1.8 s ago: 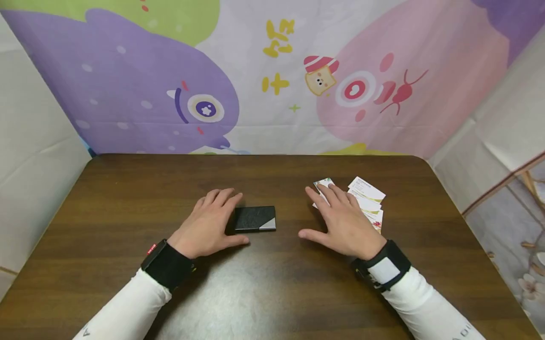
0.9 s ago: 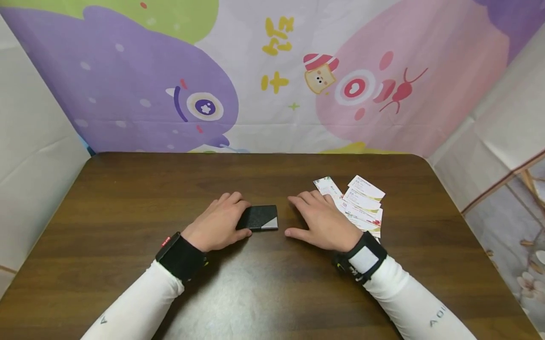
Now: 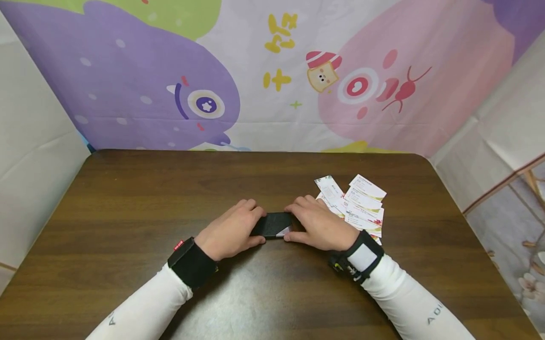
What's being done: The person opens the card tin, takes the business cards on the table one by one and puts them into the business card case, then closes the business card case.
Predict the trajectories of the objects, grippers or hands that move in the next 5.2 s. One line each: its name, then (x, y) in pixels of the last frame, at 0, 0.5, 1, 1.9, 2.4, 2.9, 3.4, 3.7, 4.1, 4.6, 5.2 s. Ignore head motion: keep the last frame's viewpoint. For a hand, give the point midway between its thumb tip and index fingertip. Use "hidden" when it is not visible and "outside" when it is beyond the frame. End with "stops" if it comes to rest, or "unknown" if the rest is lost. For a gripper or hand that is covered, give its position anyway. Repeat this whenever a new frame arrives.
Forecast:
left hand: (263, 226) (262, 229) (262, 227) (257, 210) (254, 201) (252, 199) (254, 201) (256, 203) (255, 207) (255, 210) (257, 217)
right hand: (281, 221) (282, 222) (282, 223) (291, 227) (288, 233) stops

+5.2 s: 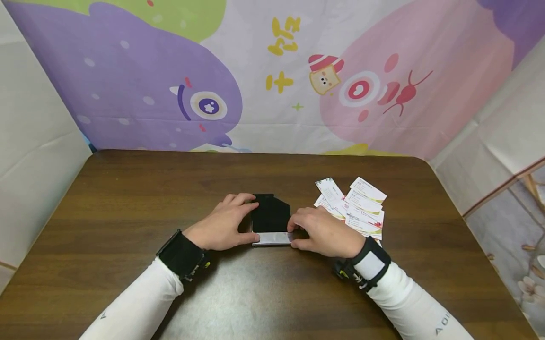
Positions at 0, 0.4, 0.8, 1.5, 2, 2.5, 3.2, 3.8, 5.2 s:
white business card with yellow-green stripe: (368, 190) (368, 190) (368, 190) (368, 190) (368, 190) (370, 189) (366, 182) (347, 178) (274, 205)
right hand: (287, 235) (291, 231) (311, 212) (361, 189) (369, 195) (373, 193) (374, 182) (357, 177) (284, 196)

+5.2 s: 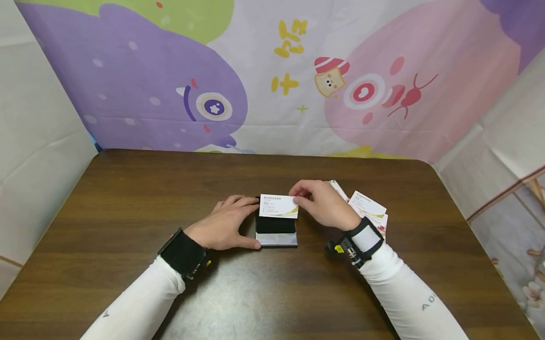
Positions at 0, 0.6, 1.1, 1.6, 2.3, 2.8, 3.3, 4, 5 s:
white business card with yellow-green stripe: (278, 206) (275, 215) (275, 223) (275, 228) stops
right hand: (288, 197) (284, 204) (284, 213) (284, 219) (282, 222) (287, 213) (309, 205) (347, 199) (369, 209)

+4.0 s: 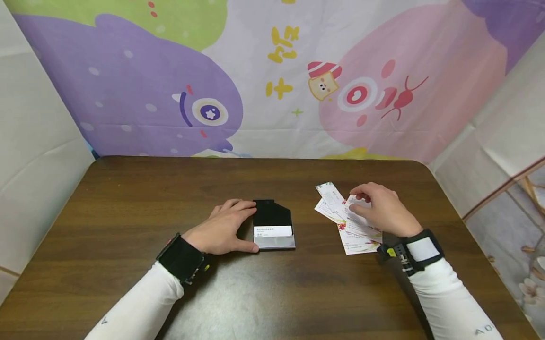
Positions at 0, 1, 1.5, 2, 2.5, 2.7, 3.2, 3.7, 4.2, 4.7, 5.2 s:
white business card with yellow-green stripe: (357, 204) (364, 207) (365, 205) (356, 202) (340, 196) (335, 195) (319, 194) (299, 200) (282, 209) (272, 218) (273, 225)
right hand: (344, 200) (366, 210) (368, 204) (365, 198) (350, 192) (346, 191) (331, 188) (310, 193) (293, 199) (283, 205) (282, 212)

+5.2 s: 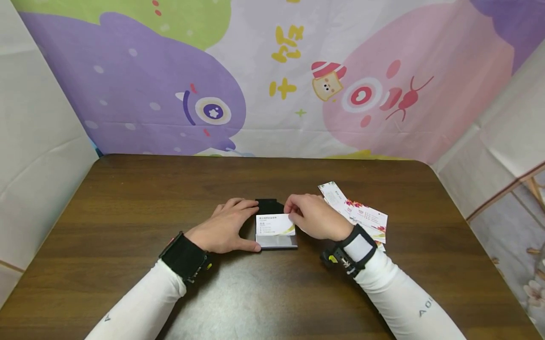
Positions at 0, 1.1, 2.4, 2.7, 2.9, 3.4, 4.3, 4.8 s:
right hand: (285, 212) (284, 223) (300, 214) (313, 210) (318, 208) (339, 204) (370, 214) (372, 216)

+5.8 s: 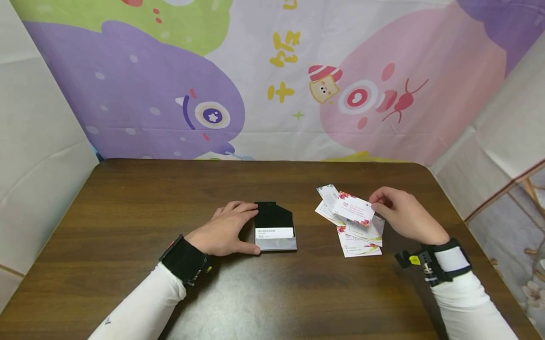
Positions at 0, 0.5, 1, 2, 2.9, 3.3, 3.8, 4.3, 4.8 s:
white business card with red flowers: (353, 209) (337, 206) (315, 201) (278, 212) (275, 227) (273, 227) (273, 228) stops
right hand: (363, 204) (348, 199) (328, 195) (291, 202) (286, 213) (285, 216) (284, 218) (284, 222) (294, 216)

